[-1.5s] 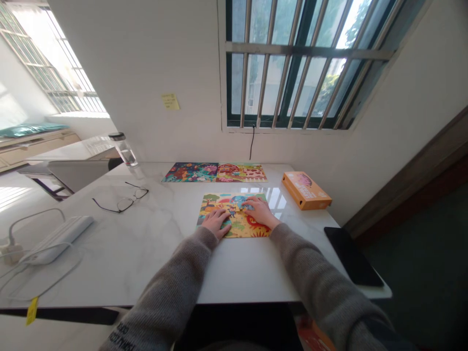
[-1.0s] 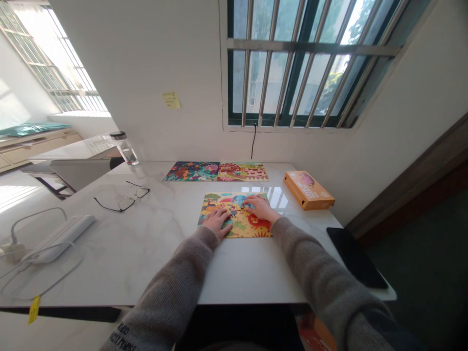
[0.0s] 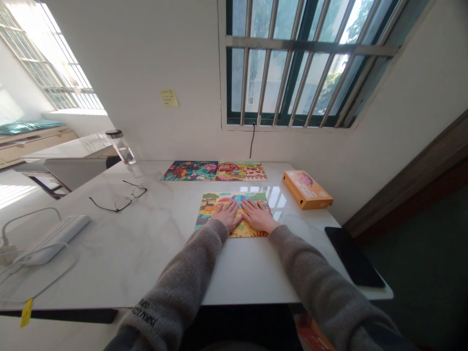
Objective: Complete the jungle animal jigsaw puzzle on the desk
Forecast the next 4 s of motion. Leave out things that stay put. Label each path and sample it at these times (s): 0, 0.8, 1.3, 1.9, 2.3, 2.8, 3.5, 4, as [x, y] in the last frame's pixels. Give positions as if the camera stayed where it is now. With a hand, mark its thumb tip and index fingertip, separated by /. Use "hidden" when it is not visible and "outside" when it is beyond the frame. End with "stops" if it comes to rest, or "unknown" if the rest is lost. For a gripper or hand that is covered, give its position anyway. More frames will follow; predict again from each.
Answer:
jungle animal jigsaw puzzle: [233, 214] [233, 214] [233, 214] [233, 214] [233, 214] [233, 214] [235, 214] [224, 210]
left hand: [242, 216]/[240, 204] [247, 237]/[247, 216] [247, 237]/[247, 216] [246, 236]/[246, 214] [242, 236]/[244, 218] [222, 237]/[229, 229] [195, 250]/[204, 238] [189, 247]/[193, 234]
right hand: [243, 214]/[240, 203] [251, 199]/[243, 197] [245, 198]/[238, 195] [244, 208]/[239, 198] [250, 222]/[246, 211] [266, 236]/[258, 227] [280, 252]/[268, 240] [264, 247]/[254, 233]

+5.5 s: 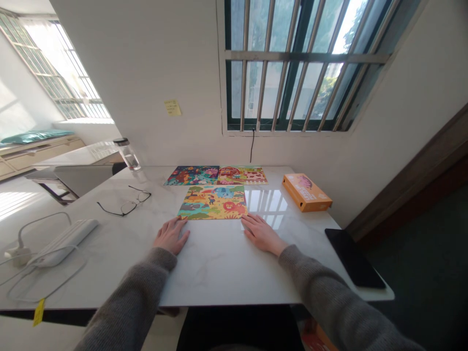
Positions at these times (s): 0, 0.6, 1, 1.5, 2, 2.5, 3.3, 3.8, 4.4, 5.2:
orange puzzle box: [306, 191] [306, 191] [306, 191] [306, 191] [306, 191] [300, 192] [277, 203] [278, 208] stops
left hand: [187, 230]/[186, 221] [184, 229]/[183, 219] [183, 230]/[183, 220] [191, 237]/[195, 232] [191, 236]/[195, 231] [191, 236]/[195, 232] [242, 243]/[249, 228] [265, 236]/[268, 215] [260, 230]/[265, 218] [264, 233]/[264, 219]
right hand: [246, 231]/[239, 220] [245, 231]/[239, 221] [246, 230]/[240, 221] [252, 235]/[245, 225] [301, 202]/[310, 194] [298, 202]/[302, 195] [274, 218]/[278, 210] [277, 225]/[274, 218] [291, 211]/[287, 204] [285, 198]/[286, 192]

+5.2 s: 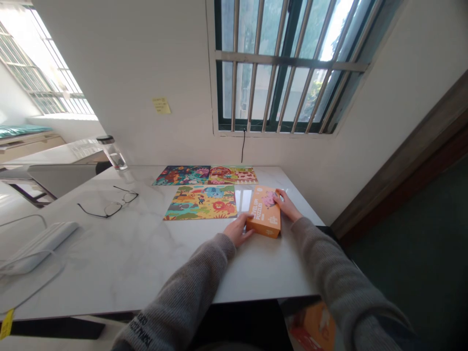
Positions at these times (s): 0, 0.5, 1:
orange puzzle box: [264, 210] [264, 226] [257, 233]
left hand: [253, 231]/[253, 218] [263, 261]/[256, 231] [258, 268]/[248, 237]
right hand: [273, 197]/[275, 191] [278, 209]/[280, 204] [275, 212]/[274, 208]

